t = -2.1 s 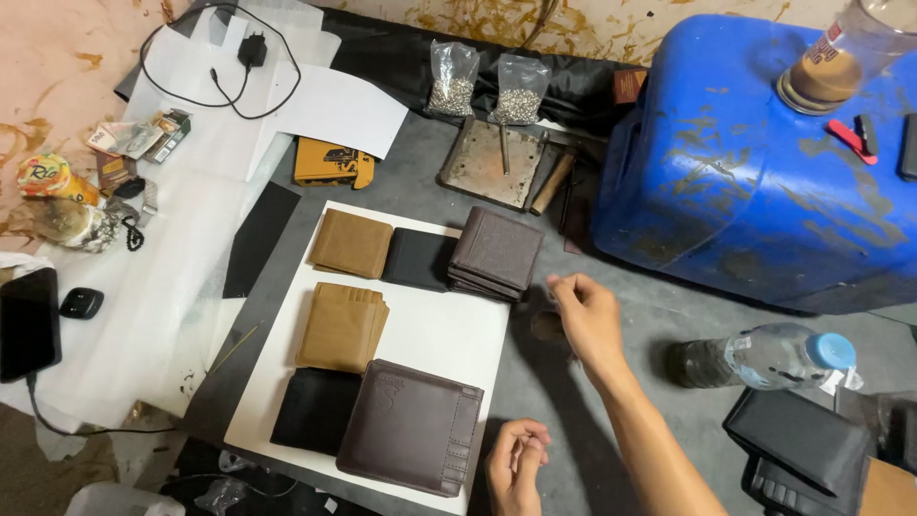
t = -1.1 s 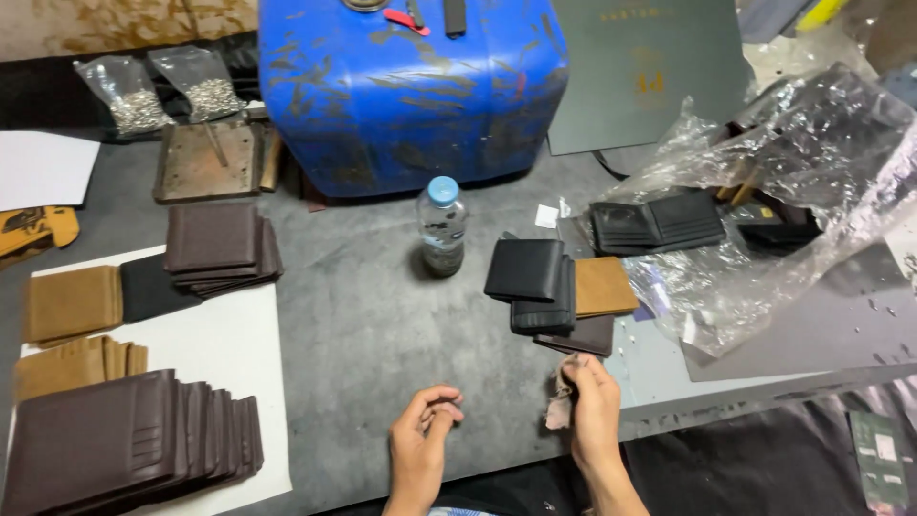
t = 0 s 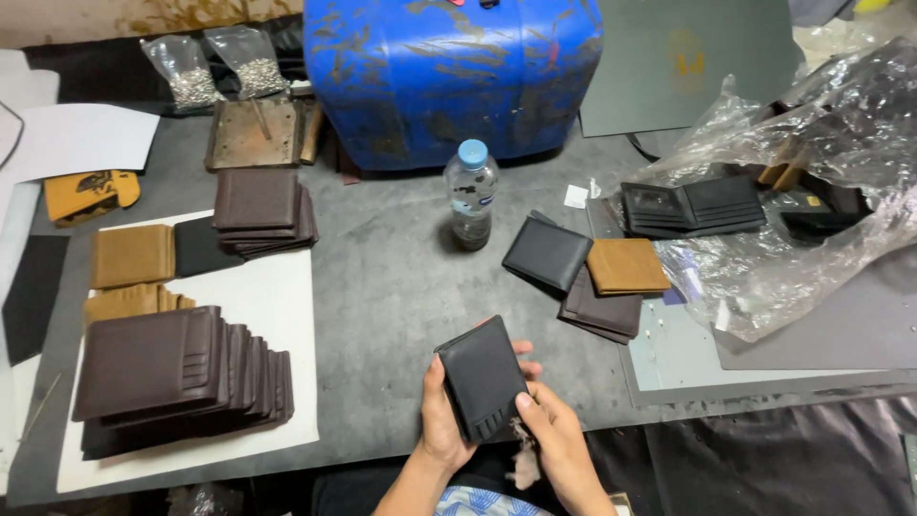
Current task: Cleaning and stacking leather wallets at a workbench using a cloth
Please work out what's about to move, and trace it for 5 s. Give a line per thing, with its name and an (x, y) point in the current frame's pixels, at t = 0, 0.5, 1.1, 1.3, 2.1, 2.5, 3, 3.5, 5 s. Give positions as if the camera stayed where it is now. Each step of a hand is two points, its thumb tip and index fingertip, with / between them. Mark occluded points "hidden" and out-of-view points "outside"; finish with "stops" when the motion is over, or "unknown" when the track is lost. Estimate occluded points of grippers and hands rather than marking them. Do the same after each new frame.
small beige cloth: (524, 459) (464, 430) (454, 443) (464, 438) (473, 493) (528, 481) (491, 390) (426, 391) (385, 393)
black leather bifold wallet: (483, 378) (407, 390) (394, 405) (400, 404) (411, 417) (371, 384) (396, 390) (396, 398) (426, 387)
slim black card holder: hidden hidden hidden hidden hidden (494, 408) (496, 355) stops
left hand: (436, 357)/(497, 327) (375, 386)/(379, 352) (339, 398)/(362, 365) (352, 399)/(373, 361) (360, 426)/(381, 381) (305, 375)/(330, 348) (325, 387)/(363, 351) (335, 393)/(372, 360) (359, 386)/(403, 338)
right hand: (519, 394)/(504, 403) (428, 426)/(442, 379) (418, 453)/(437, 408) (425, 454)/(443, 406) (454, 420)/(471, 447) (528, 414)/(526, 434) (509, 399)/(504, 378) (437, 421)/(425, 393) (377, 515)/(375, 407)

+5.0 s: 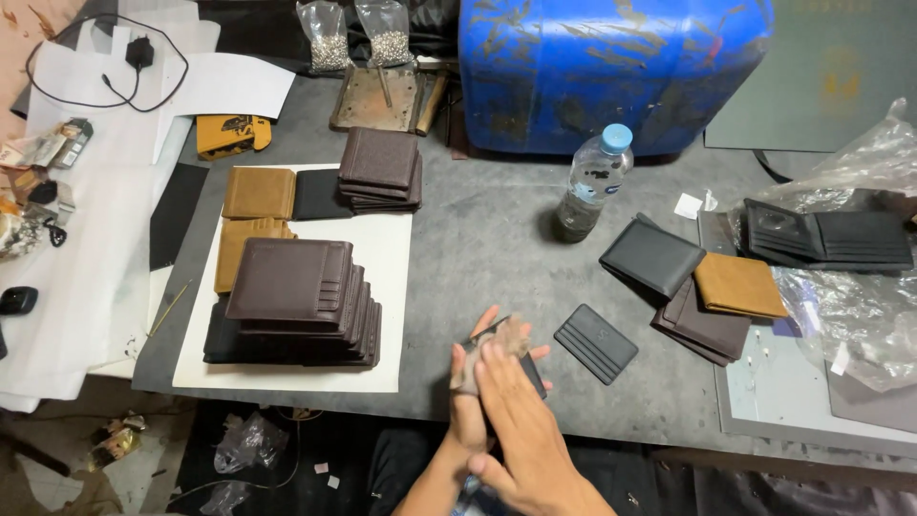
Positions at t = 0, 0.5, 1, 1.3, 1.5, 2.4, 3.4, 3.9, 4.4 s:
small beige cloth: (490, 351) (483, 380) (476, 388) (503, 372) (499, 365) (490, 359) (505, 368) (507, 314) (505, 400)
black leather bifold wallet: (509, 361) (476, 352) (465, 350) (465, 353) (462, 352) (484, 357) (467, 362) (500, 383) (463, 374)
left hand: (455, 343)/(496, 309) (431, 337)/(477, 309) (419, 326)/(465, 306) (415, 329)/(456, 307) (408, 339)/(445, 311) (455, 328)/(485, 309) (418, 332)/(461, 305) (491, 363)/(512, 338) (377, 324)/(420, 290)
right hand: (473, 461)/(476, 363) (468, 447)/(466, 397) (482, 448)/(464, 416) (509, 420)/(487, 389) (507, 406)/(493, 376) (482, 409)/(474, 378) (492, 428)/(490, 396) (484, 396)/(491, 328) (543, 434)/(501, 415)

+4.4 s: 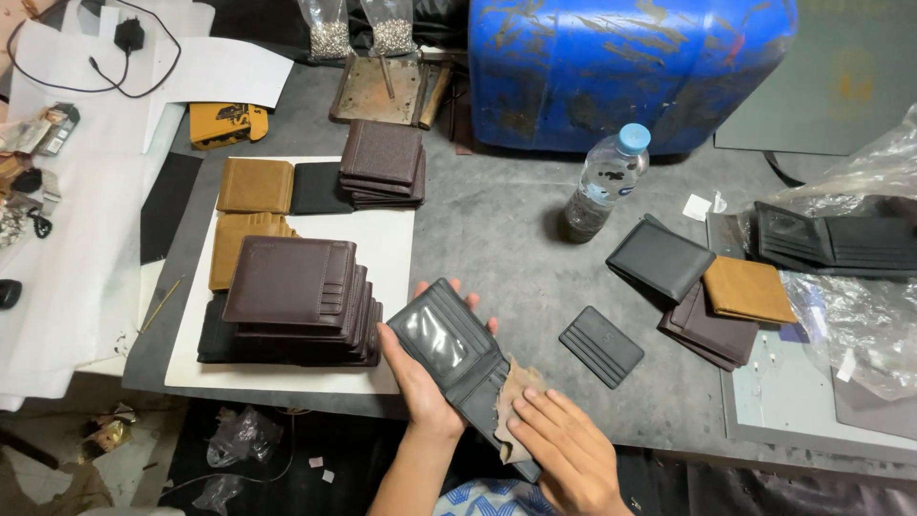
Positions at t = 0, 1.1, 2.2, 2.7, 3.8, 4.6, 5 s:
small beige cloth: (516, 404) (498, 376) (502, 396) (556, 396) (530, 402) (539, 368) (561, 348)
black leather bifold wallet: (470, 376) (515, 353) (466, 347) (501, 357) (504, 377) (496, 390) (497, 391)
left hand: (382, 324)/(426, 288) (467, 341)/(542, 359) (427, 336)/(507, 329) (476, 334)/(518, 320) (490, 345)/(480, 375) (487, 354)/(481, 386) (486, 356)/(461, 382)
right hand: (554, 441)/(511, 420) (500, 416)/(494, 371) (499, 456)/(499, 413) (568, 381)/(547, 366) (532, 427)/(532, 387) (544, 369)/(542, 346) (569, 343)/(566, 310)

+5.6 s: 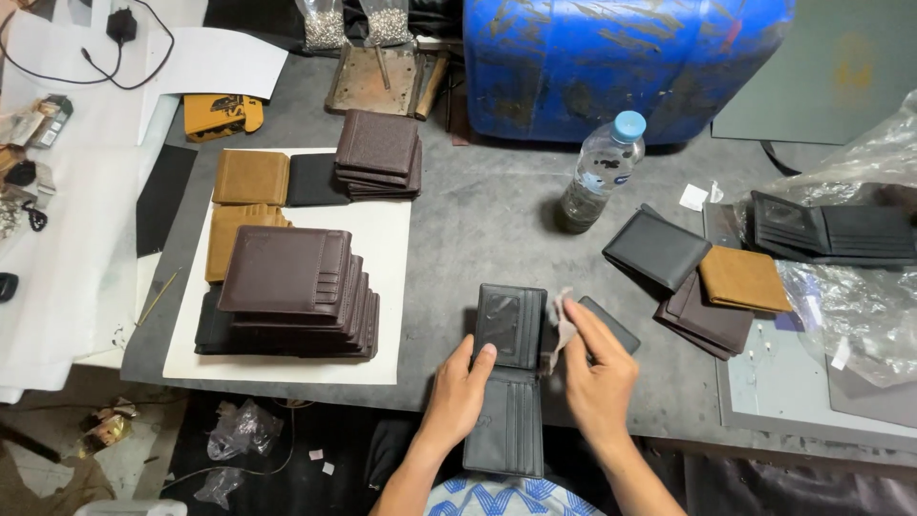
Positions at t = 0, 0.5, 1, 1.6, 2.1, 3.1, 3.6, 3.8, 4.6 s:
small beige cloth: (560, 322) (490, 348) (512, 296) (472, 311) (499, 315) (537, 311) (483, 323) (473, 353) (478, 330)
black leather bifold wallet: (507, 377) (486, 371) (515, 420) (495, 422) (496, 413) (502, 394) (490, 408) (485, 403) (487, 398)
left hand: (489, 346)/(474, 331) (465, 327)/(492, 314) (482, 341)/(505, 331) (432, 332)/(500, 313) (470, 342)/(487, 329) (454, 330)/(507, 326) (449, 334)/(483, 316) (439, 328)/(497, 322) (443, 332)/(491, 324)
right hand: (572, 330)/(566, 304) (481, 405)/(502, 339) (502, 340)/(530, 284) (448, 371)/(466, 304) (497, 338)/(502, 294) (551, 327)/(539, 303) (478, 364)/(482, 309) (463, 396)/(456, 343) (478, 388)/(470, 340)

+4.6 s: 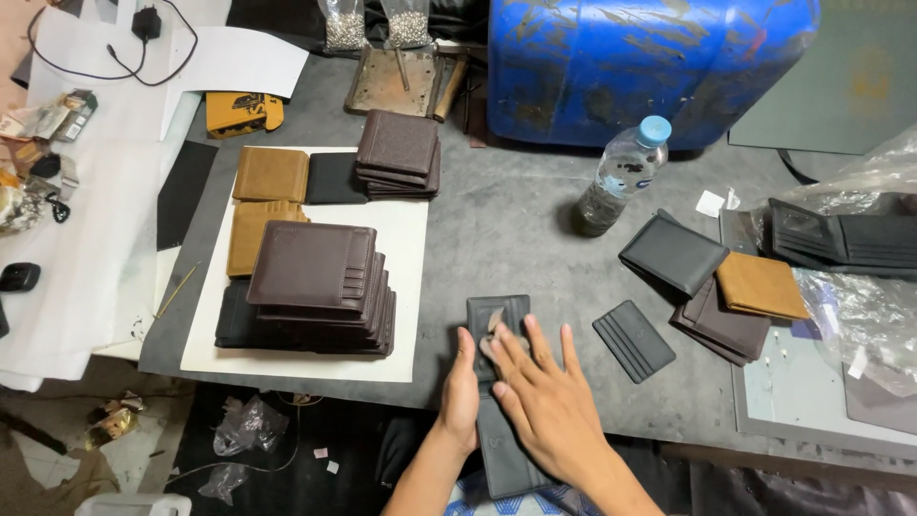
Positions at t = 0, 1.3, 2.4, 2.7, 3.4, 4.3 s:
small beige cloth: (496, 330) (534, 360) (558, 392) (552, 402) (539, 428) (557, 314)
black leather bifold wallet: (502, 398) (492, 367) (501, 379) (497, 375) (487, 368) (502, 395)
left hand: (460, 331)/(506, 325) (441, 332)/(499, 317) (444, 331)/(467, 320) (452, 327)/(484, 346) (444, 321)/(476, 323) (474, 331)/(461, 369)
right hand: (495, 388)/(487, 339) (529, 408)/(535, 370) (547, 403)/(536, 424) (563, 392)/(542, 428) (517, 425)/(511, 427) (563, 320)/(554, 306)

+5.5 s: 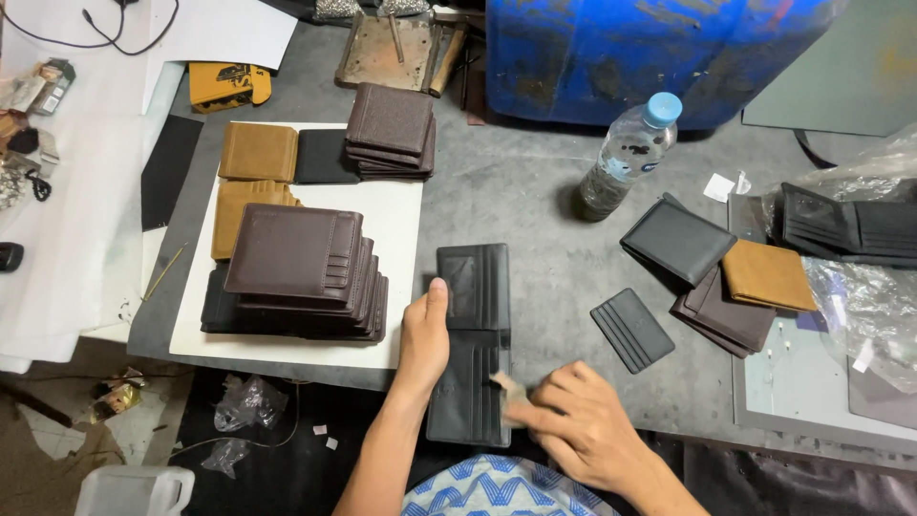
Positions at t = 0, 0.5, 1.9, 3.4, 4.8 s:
small beige cloth: (510, 393) (532, 387) (503, 315) hidden hidden
black leather bifold wallet: (473, 344) (482, 330) (502, 330) (503, 339) (492, 348)
slim black card holder: (632, 330) (632, 330) (632, 330) (649, 329) (519, 336)
left hand: (436, 281)/(426, 320) (440, 279)/(440, 320) (461, 329)/(555, 313) (480, 310)/(541, 305) (479, 332)/(542, 320)
right hand: (537, 417)/(506, 407) (542, 416)/(515, 417) (499, 417)/(523, 332) (658, 361)/(668, 356) (551, 389)/(542, 362)

